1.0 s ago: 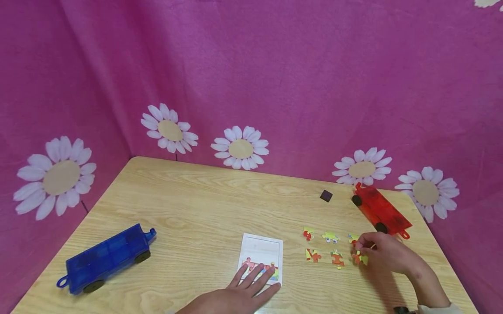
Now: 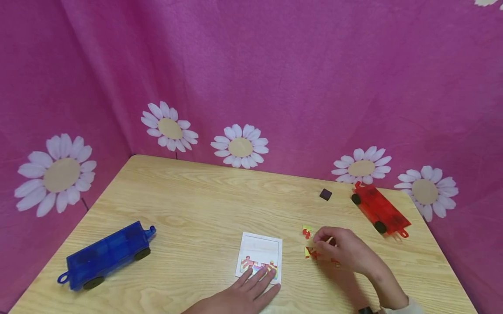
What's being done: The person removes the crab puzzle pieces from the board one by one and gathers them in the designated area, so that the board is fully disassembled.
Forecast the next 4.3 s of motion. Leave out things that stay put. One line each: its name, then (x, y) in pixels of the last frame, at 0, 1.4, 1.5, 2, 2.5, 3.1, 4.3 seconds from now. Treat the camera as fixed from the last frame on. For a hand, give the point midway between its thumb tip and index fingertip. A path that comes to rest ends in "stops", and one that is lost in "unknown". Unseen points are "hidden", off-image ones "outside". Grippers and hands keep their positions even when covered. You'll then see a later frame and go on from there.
red and yellow corner puzzle piece: (247, 264) (246, 267) (246, 266) (246, 266) (247, 261) (302, 256) (314, 275)
right hand: (314, 241) (251, 251) (250, 251) (249, 252) (250, 247) (299, 243) (312, 257)

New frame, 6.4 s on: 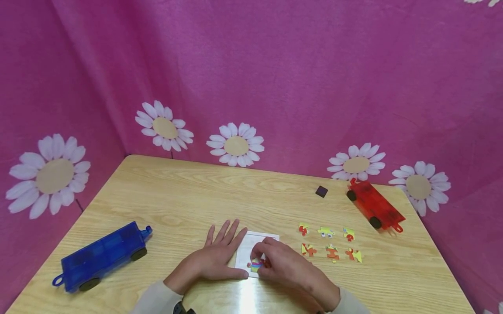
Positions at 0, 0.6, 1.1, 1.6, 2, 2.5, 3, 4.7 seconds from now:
rainbow-striped puzzle piece: (255, 265) (265, 263) (326, 265) (340, 280) stops
red, yellow and blue corner puzzle piece: (269, 267) (269, 267) (269, 267) (269, 267) (269, 267) (269, 267) (270, 265) (346, 265)
right hand: (259, 259) (266, 250) (322, 254) (335, 268) (334, 261) (299, 252) (272, 259) (342, 252)

